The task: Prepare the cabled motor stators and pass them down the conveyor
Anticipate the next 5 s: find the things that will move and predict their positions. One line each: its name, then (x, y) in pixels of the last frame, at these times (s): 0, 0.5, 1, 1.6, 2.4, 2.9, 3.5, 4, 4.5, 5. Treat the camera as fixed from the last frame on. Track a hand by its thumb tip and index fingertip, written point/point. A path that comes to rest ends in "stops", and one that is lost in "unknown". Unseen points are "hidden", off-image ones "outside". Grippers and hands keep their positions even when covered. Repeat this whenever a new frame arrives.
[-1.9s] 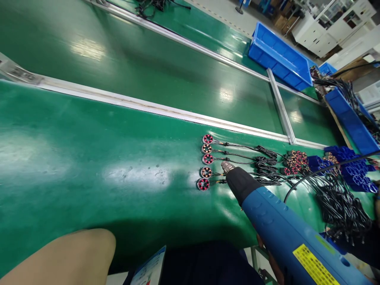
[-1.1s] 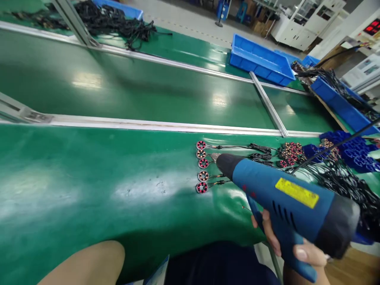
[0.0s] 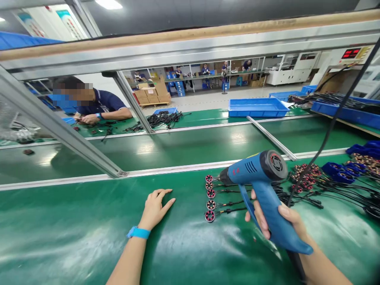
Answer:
blue heat gun: (255, 173) (254, 174) (254, 177) (255, 180) (258, 186) (268, 197) (283, 221) (285, 234) (259, 233) (246, 208)
left hand: (173, 199)/(171, 191) (166, 191)/(167, 190) (165, 192)/(165, 190) (165, 192)/(166, 190) (165, 191)/(165, 190) (165, 191)/(165, 190) (166, 191)/(166, 191) (163, 191)/(164, 191) (158, 190)/(161, 190) (159, 190)/(162, 190)
right hand: (280, 207)/(255, 198) (278, 210)/(253, 200) (276, 213)/(251, 202) (281, 217)/(253, 206) (294, 232)/(260, 216) (306, 250)/(268, 226) outside/(288, 262) outside/(290, 279) outside/(260, 278) (282, 271)/(246, 240)

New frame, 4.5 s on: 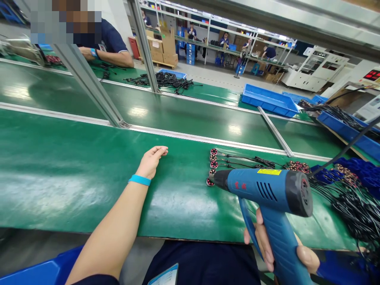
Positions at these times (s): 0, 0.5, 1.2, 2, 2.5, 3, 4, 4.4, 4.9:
blue heat gun: (266, 194) (261, 174) (240, 142) (245, 186) outside hidden hidden hidden hidden
red stator with black cable: (210, 181) (210, 181) (210, 181) (210, 181) (210, 181) (210, 181) (213, 182) (226, 187) (222, 193)
left hand: (167, 148)/(166, 150) (168, 148)/(167, 150) (210, 149)/(205, 130) (238, 173)/(258, 160) (235, 174)/(247, 171) (232, 168)/(241, 162) (212, 187)/(212, 184) (223, 190)/(228, 180) (221, 198)/(220, 196)
right hand: (304, 249)/(259, 222) (284, 217)/(254, 197) (248, 166)/(230, 158) (261, 235)/(242, 195) (348, 132)/(363, 113) unknown

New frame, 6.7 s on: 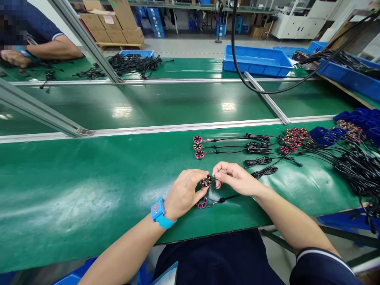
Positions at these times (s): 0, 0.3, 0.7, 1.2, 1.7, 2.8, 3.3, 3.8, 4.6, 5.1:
copper stator with black cable: (205, 181) (204, 181) (203, 194) stops
red stator with black cable: (199, 154) (199, 154) (199, 154) (199, 165) (200, 173) (202, 184) stops
copper stator with black cable: (197, 146) (197, 146) (197, 146) (197, 146) (197, 146) (197, 146) (195, 164) (203, 172) stops
red stator with black cable: (197, 139) (197, 139) (197, 139) (197, 139) (197, 139) (197, 139) (197, 139) (197, 139) (197, 139) (199, 149)
left hand: (207, 184)/(208, 179) (206, 184)/(204, 176) (204, 180)/(204, 175) (203, 169)/(200, 167) (202, 177)/(199, 172) (198, 156)/(198, 149) (197, 168)/(197, 161) (203, 175)/(203, 167) (199, 155)/(199, 151) (200, 153)/(198, 148)
right hand: (215, 175)/(215, 178) (217, 173)/(214, 170) (216, 178)/(209, 172) (217, 166)/(207, 157) (222, 174)/(210, 171) (219, 165)/(215, 158) (216, 167)/(206, 159) (217, 174)/(213, 170) (212, 171)/(207, 159) (219, 160)/(216, 145)

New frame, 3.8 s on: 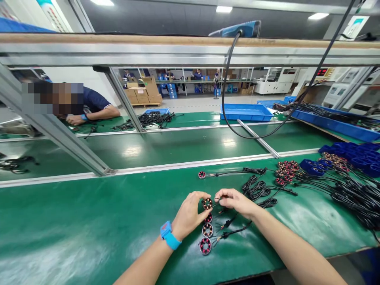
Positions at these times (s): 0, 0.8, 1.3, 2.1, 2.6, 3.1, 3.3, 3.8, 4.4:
red stator with black cable: (202, 175) (202, 175) (203, 183) (208, 196) (207, 195) (207, 198) stops
left hand: (208, 207)/(208, 198) (204, 189)/(203, 185) (204, 186)/(203, 181) (209, 199)/(207, 190) (210, 198)/(208, 197) (200, 193)/(197, 197) (204, 197)/(202, 199) (203, 196)/(204, 196) (208, 202)/(205, 194)
right hand: (220, 205)/(216, 202) (216, 203)/(211, 192) (221, 192)/(217, 178) (218, 193)/(216, 194) (220, 189)/(216, 183) (247, 175)/(244, 173) (245, 176)/(243, 175) stops

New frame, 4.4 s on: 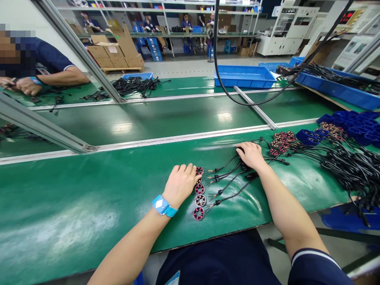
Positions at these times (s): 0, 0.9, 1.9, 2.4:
red stator with black cable: (198, 214) (190, 188) (175, 176) (246, 180)
copper stator with black cable: (201, 200) (192, 181) (177, 169) (250, 174)
red stator with black cable: (199, 189) (192, 173) (179, 162) (252, 169)
copper stator with black cable: (198, 180) (192, 165) (183, 156) (253, 164)
red stator with black cable: (199, 171) (193, 159) (185, 151) (254, 159)
left hand: (199, 174)/(197, 167) (207, 187)/(197, 160) (186, 172)/(185, 151) (269, 190)/(258, 160)
right hand: (238, 149)/(236, 147) (238, 146)/(237, 146) (241, 182)/(234, 162) (329, 201)/(314, 178)

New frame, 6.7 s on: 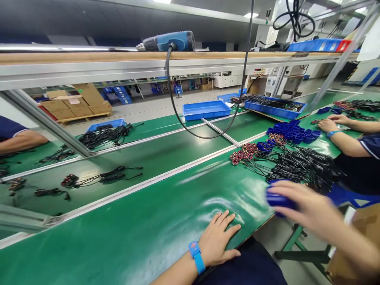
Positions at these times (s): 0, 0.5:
dark blue plastic holder: (279, 196) (159, 223)
right hand: (269, 202)/(265, 191) (161, 243)/(151, 231)

